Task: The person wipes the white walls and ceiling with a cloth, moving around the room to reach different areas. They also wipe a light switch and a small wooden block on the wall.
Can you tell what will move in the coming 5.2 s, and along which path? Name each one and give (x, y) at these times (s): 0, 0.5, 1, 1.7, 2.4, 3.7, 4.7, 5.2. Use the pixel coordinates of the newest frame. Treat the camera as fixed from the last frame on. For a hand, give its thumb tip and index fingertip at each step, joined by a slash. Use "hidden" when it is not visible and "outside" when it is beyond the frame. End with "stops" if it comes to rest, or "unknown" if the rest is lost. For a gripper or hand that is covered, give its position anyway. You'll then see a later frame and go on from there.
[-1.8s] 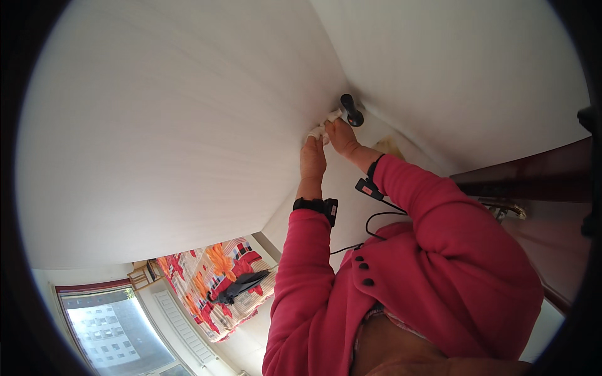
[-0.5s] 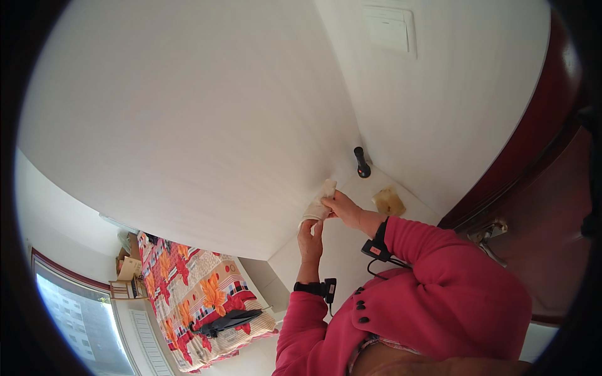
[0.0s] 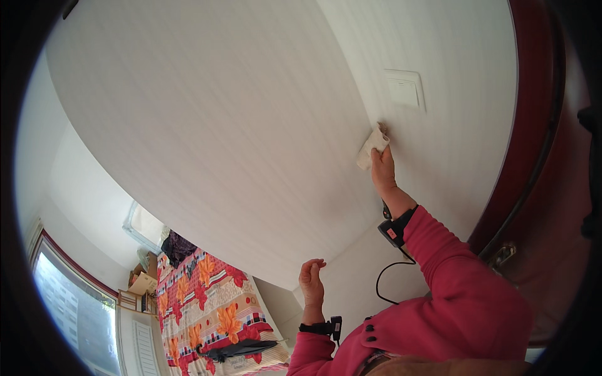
beige cleaning cloth: (373, 147) (349, 94) (318, 62) (379, 160) (343, 135) (279, 107) (172, 69) (156, 28)
left hand: (315, 263)/(319, 260) (318, 270)/(322, 267) (334, 258)/(338, 255) (343, 268)/(347, 266) (340, 270)/(344, 268) (316, 287)/(320, 285) (311, 301)/(314, 298) (305, 308)/(308, 305)
right hand: (372, 149)/(375, 141) (338, 120)/(343, 98) (318, 65)/(320, 48) (365, 173)/(375, 159) (333, 161)/(338, 141) (283, 137)/(270, 113) (180, 103)/(162, 87) (158, 59)/(149, 41)

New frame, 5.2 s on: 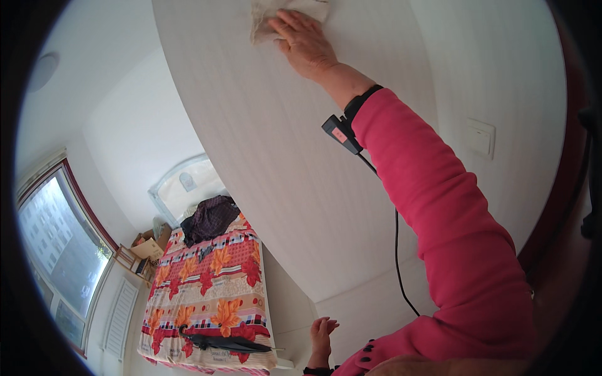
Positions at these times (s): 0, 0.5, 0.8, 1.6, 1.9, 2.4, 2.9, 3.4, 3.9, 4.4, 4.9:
beige cleaning cloth: (284, 13) (418, 44) (282, 53) (337, 101) (430, 106) (355, 104) (332, 180) (436, 167) (320, 153) (269, 179) (283, 220)
left hand: (324, 321)/(327, 319) (333, 319)/(337, 317) (324, 325)/(328, 323) (322, 329)/(326, 328) (325, 326)/(329, 325) (327, 328)/(331, 326) (320, 327)/(324, 325) (326, 321)/(331, 320) (315, 308)/(319, 303) (285, 220)/(272, 196) (285, 240)/(280, 230)
right hand: (278, 42)/(273, 21) (398, 48)/(406, 36) (282, 85)/(272, 64) (339, 131)/(334, 108) (414, 121)/(423, 106) (345, 138)/(345, 115) (340, 204)/(330, 186) (422, 172)/(431, 163) (321, 183)/(308, 163) (287, 193)/(277, 185) (293, 234)/(284, 229)

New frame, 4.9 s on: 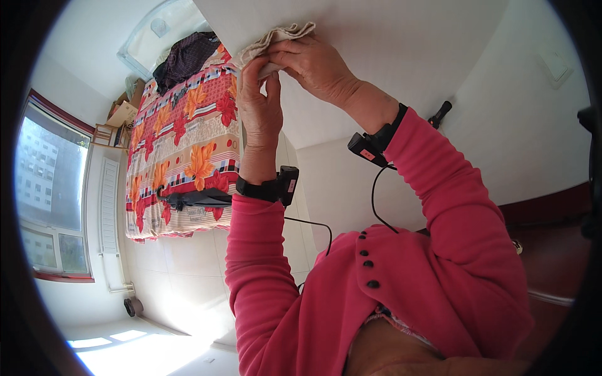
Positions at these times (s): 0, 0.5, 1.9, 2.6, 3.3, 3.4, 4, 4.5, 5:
beige cleaning cloth: (271, 45) (300, 132) (344, 28) (355, 122) (374, 122) (398, 112) outside (390, 105) (379, 134)
left hand: (272, 74)/(266, 59) (301, 146)/(297, 139) (327, 46)/(329, 37) (344, 131)/(343, 129) (372, 117)/(372, 119) (394, 91)/(396, 93) (411, 3)/(416, 1) (380, 115)/(381, 110) (374, 137)/(370, 135)
right hand: (284, 66)/(271, 58) (306, 144)/(299, 141) (345, 43)/(340, 35) (356, 129)/(352, 124) (376, 125)/(371, 121) (402, 96)/(398, 93) (429, 3)/outside (388, 114)/(386, 108) (378, 142)/(378, 138)

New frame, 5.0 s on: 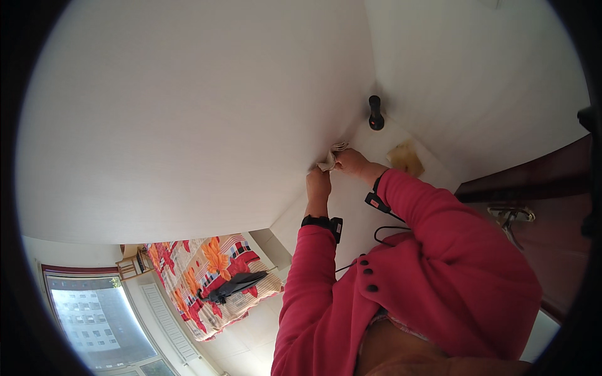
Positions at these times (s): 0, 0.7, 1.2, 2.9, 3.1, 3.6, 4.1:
beige cleaning cloth: (331, 158) outside (317, 58) (408, 181) (413, 165) (415, 148) (397, 133)
black flashlight: (375, 113) (375, 113) (375, 113) (378, 113) (376, 113) (367, 169) (366, 169)
left hand: (326, 167)/(323, 166) outside (305, 87)/(307, 82) (375, 109)/(364, 92) (373, 109)/(364, 99) (365, 165)/(358, 152) (369, 170)/(358, 154)
right hand: (336, 166)/(334, 161) outside (320, 78)/(313, 69) (409, 181)/(401, 177) (417, 164)/(408, 160) (417, 144)/(409, 141) (399, 126)/(394, 124)

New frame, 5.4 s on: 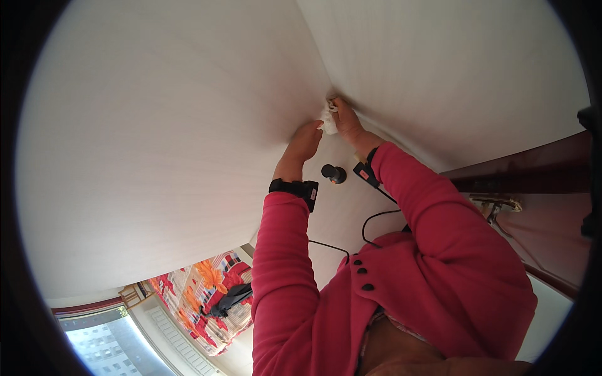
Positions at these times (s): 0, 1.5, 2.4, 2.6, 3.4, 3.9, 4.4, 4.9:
beige cleaning cloth: (328, 118) (341, 104) (339, 117) (339, 116) (406, 176) (336, 116) (343, 110) (402, 149)
left hand: (320, 129)/(321, 122) (319, 204)/(305, 203) (320, 204)/(305, 204) (320, 203)/(305, 203) stops
right hand: (333, 112)/(331, 103) (351, 101)/(344, 91) (348, 121)/(346, 117) (350, 121)/(347, 118) (412, 173)/(404, 164) (345, 125)/(334, 121) (347, 126)/(346, 122) (405, 161)/(402, 159)

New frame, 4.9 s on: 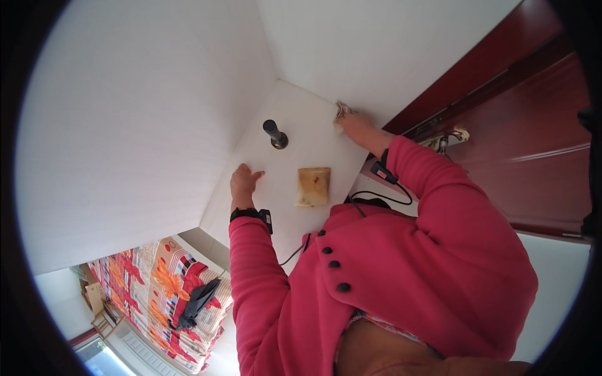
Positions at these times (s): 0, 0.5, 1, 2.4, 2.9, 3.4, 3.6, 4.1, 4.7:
beige cleaning cloth: (341, 115) (381, 170) (369, 126) (342, 128) (332, 135) (356, 109) (338, 107) (298, 129) (300, 146)
right hand: (346, 125)/(343, 125) (383, 165)/(374, 164) (370, 121)/(361, 111) (349, 125)/(338, 113) (339, 131)/(330, 118) (372, 104)/(356, 87) (348, 106)/(335, 88) (316, 146)/(304, 125) (317, 143)/(306, 108)

